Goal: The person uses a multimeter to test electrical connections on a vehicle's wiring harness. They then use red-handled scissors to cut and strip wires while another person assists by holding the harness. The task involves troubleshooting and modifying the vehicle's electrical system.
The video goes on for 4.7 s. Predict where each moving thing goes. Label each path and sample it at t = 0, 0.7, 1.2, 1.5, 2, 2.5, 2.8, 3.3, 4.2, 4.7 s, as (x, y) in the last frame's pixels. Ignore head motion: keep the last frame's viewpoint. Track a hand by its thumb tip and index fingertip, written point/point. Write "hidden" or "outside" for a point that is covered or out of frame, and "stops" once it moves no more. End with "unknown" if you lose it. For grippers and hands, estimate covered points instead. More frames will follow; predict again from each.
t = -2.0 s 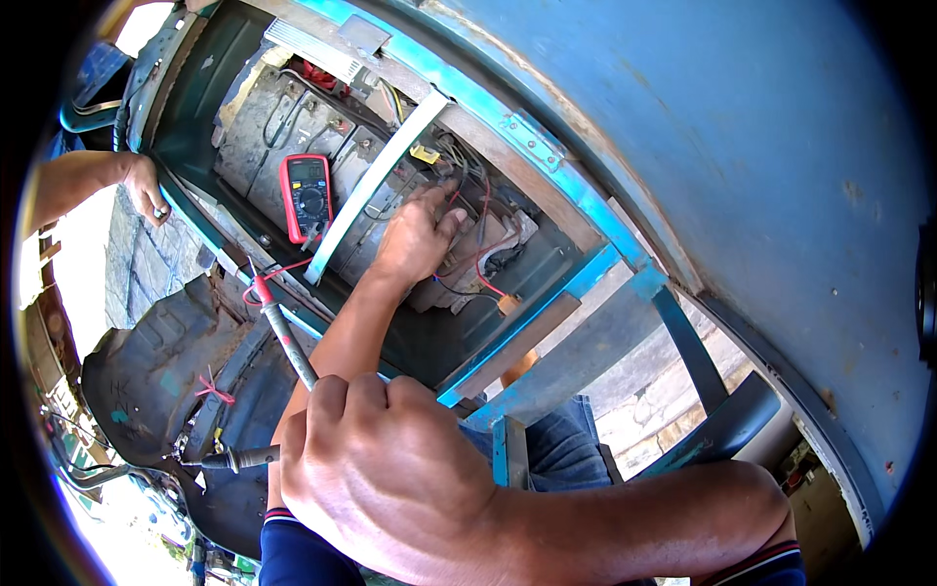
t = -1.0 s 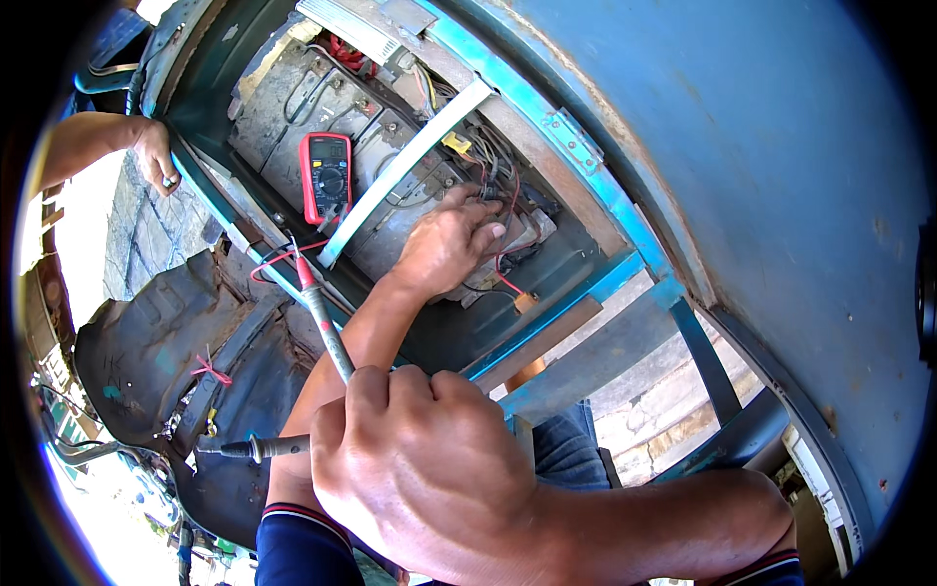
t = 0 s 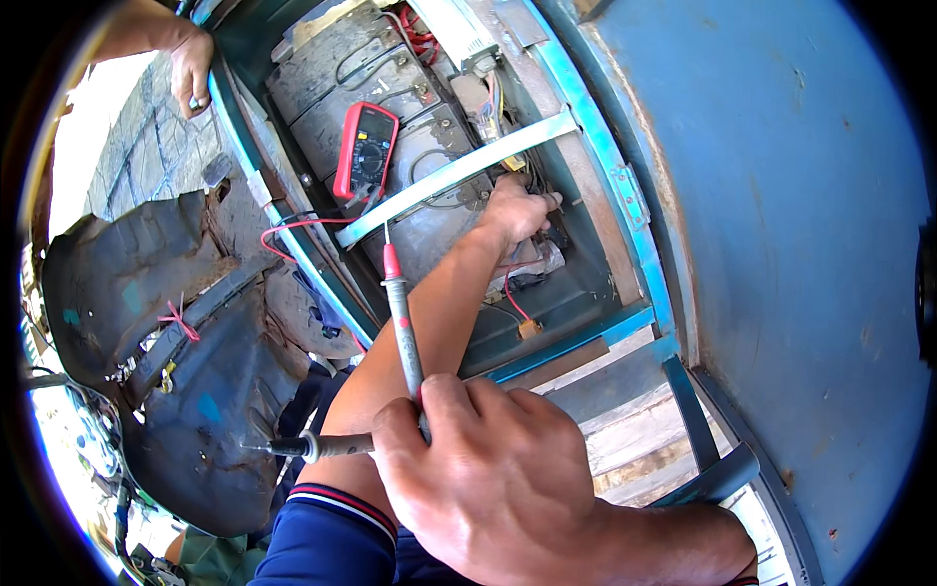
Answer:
red digital multimeter: (366, 152) (366, 152) (366, 152) (366, 152) (366, 152) (366, 152) (366, 152) (366, 143) (160, 250) outside
red and black test probes: (385, 381) (405, 395) (409, 397) (413, 395) (387, 406) (375, 401) (373, 404) (370, 406) (328, 506) (382, 522)
left hand: (558, 197)/(532, 183) (600, 230)/(564, 189) (607, 234)/(574, 192) (604, 238)/(574, 200) (578, 239)/(554, 206) (576, 244)/(553, 204) (544, 274)/(537, 238) (356, 180)/(341, 135) (130, 319)/(114, 269) outside/(230, 580)
right hand: (417, 459)/(419, 424) (397, 449)/(399, 437) (385, 448)/(404, 438) (399, 446)/(408, 438) (400, 461)/(415, 451) (390, 460)/(412, 449) (378, 464)/(411, 458) (374, 478)/(397, 460) (373, 538)/(389, 524) (420, 556)/(427, 534)

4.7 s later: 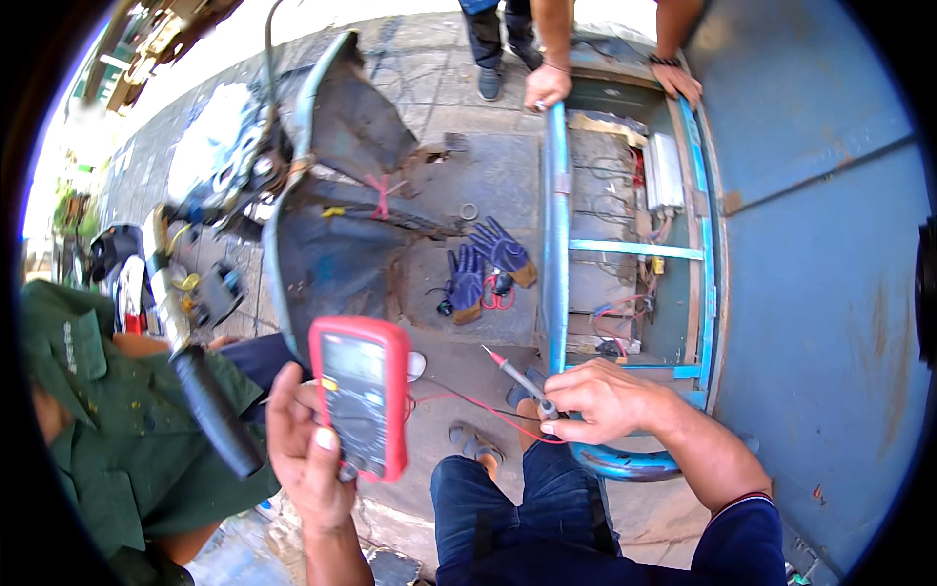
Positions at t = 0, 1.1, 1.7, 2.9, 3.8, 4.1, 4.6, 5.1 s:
red digital multimeter: (360, 396) (244, 547) (140, 433) (156, 167) (251, 207) (266, 208) stops
red and black test probes: (533, 393) (290, 506) (208, 353) (201, 240) (242, 274) (266, 291) (238, 286) (203, 266)
left hand: (327, 432)/(293, 362) (236, 564)/(216, 534) (135, 452)/(131, 439) (146, 175)/(152, 161) (250, 199)/(263, 190) (265, 196)/(275, 188) (268, 203)/(274, 197) (252, 184)/(257, 174)
right hand: (547, 433)/(557, 419) (284, 516)/(291, 516) (206, 365)/(209, 353) (195, 248)/(205, 249) (234, 283)/(241, 286) (256, 300)/(261, 301) (232, 287)/(237, 284) (200, 265)/(205, 265)

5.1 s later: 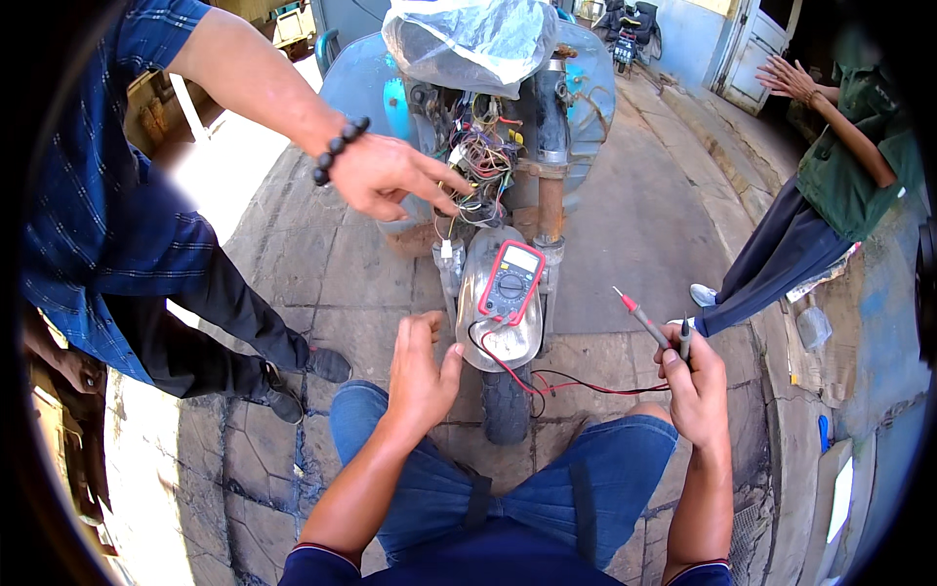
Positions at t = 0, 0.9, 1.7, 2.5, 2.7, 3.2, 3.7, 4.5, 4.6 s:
red and black test probes: (666, 334) (643, 241) (593, 204) (596, 216) (588, 249) (585, 295) (578, 322) hidden hidden
multicolored wiring harness: (477, 166) (477, 166) (477, 166) (489, 152) (462, 155) (446, 154) (450, 156) (437, 166) (441, 161)
left hand: (456, 350)/(438, 318) (476, 286)/(462, 255) (549, 219)/(499, 177) (540, 201)/(537, 165) (508, 189)/(507, 163) (491, 157)/(488, 149) (494, 179)/(498, 164) (498, 198)/(507, 170) (498, 195)/(510, 164)
right hand: (670, 355)/(663, 339) (621, 253)/(626, 246) (573, 200)/(573, 209) (593, 223)/(596, 231) (593, 260)/(596, 263) (589, 304)/(591, 304) (584, 332)/(583, 331) (552, 169)/(547, 154) (536, 159)/(526, 141)

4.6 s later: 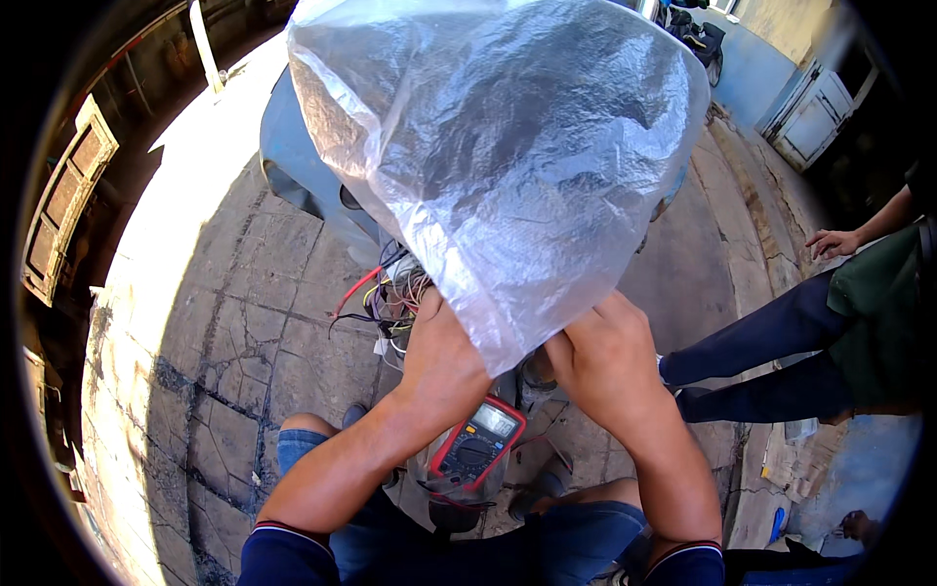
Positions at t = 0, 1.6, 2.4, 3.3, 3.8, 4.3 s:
multicolored wiring harness: (401, 300) (478, 290) (472, 298) (490, 317) (521, 307) (505, 330)
left hand: (487, 337)/(514, 294) (489, 277)/(488, 271) (460, 311)/(474, 276) (457, 319)/(496, 279) (494, 306)/(486, 296) (478, 325)/(504, 305)
right hand: (554, 316)/(547, 285) (489, 373)/(483, 318) (496, 354)/(501, 304) (494, 336)/(485, 333) (536, 318)/(543, 297) (511, 331)/(517, 319)

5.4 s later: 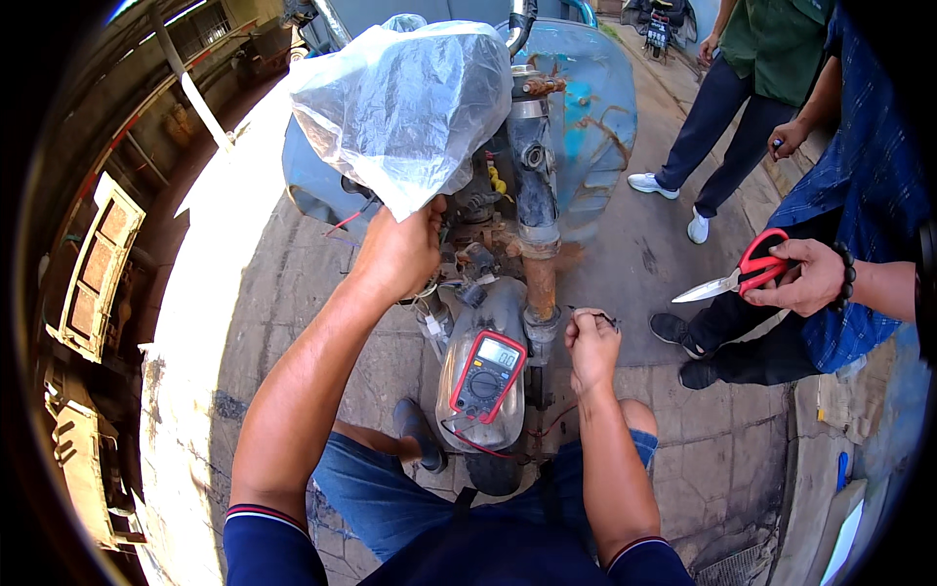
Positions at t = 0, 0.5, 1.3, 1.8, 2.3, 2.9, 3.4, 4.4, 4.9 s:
multicolored wiring harness: (445, 242) (441, 216) (468, 250) (469, 250) (473, 254) (482, 256) (490, 255) (491, 258) (481, 263)
red-handled scissors: (739, 277) (739, 277) (739, 277) (686, 330) (667, 328) (495, 343) (492, 340) (485, 335) (514, 342)
left hand: (443, 230)/(447, 214) (471, 263)/(466, 238) (470, 267)/(471, 238) (465, 265)/(468, 239) (470, 268)/(479, 242) (482, 265)/(491, 241) (492, 267)/(499, 239) (486, 270)/(495, 246) (471, 273)/(488, 255)
right hand: (572, 308)/(567, 311) (641, 383)/(632, 361) (673, 408)/(670, 386) (714, 360)/(710, 325) (664, 367)/(687, 304) (521, 340)/(473, 358) (518, 336)/(471, 356) (498, 328)/(470, 345) (540, 323)/(509, 363)

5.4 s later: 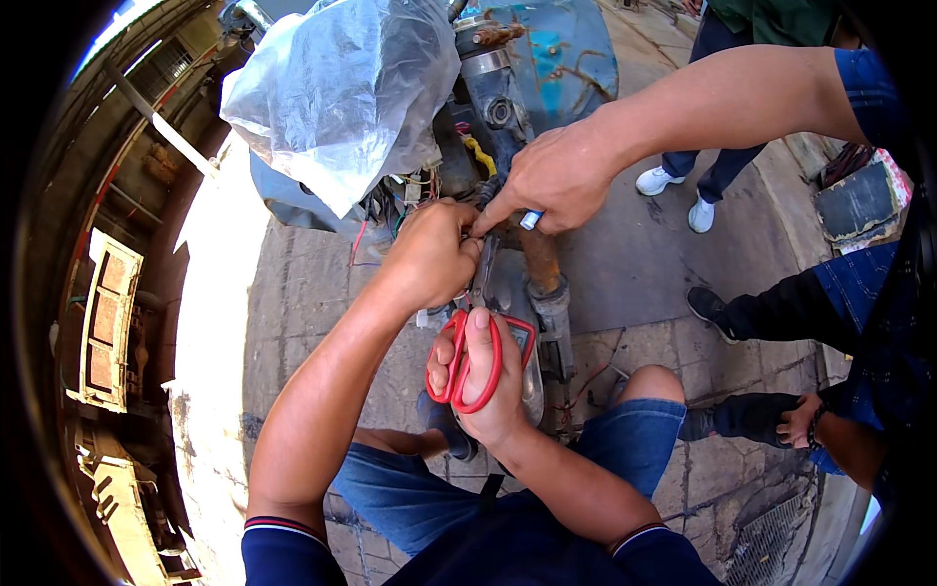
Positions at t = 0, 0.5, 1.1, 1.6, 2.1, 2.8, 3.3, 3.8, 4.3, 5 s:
multicolored wiring harness: (471, 234) (471, 239) (472, 237) (471, 242) (461, 248) (476, 238) (478, 245) (479, 236) (476, 235) (454, 242)
red-handled scissors: (473, 315) (513, 319) (481, 313) (517, 322) (490, 322) (504, 313) (540, 314) (517, 329) (496, 321) (565, 315)
left hand: (471, 246)/(470, 230) (458, 248)/(470, 230) (465, 244)/(468, 227) (458, 247)/(469, 232) (443, 257)/(468, 222) (472, 241)/(465, 230) (466, 248)/(472, 235) (475, 245)/(465, 230) (473, 232)/(466, 229) (451, 218)/(445, 225)
right hand: (485, 308)/(453, 333) (536, 300)/(515, 346) (497, 303)/(472, 334) (528, 312)/(507, 342) (500, 315)/(476, 344) (516, 299)/(494, 331) (529, 312)/(537, 328) (525, 328)/(503, 349) (498, 317)/(483, 340) (565, 312)/(552, 328)

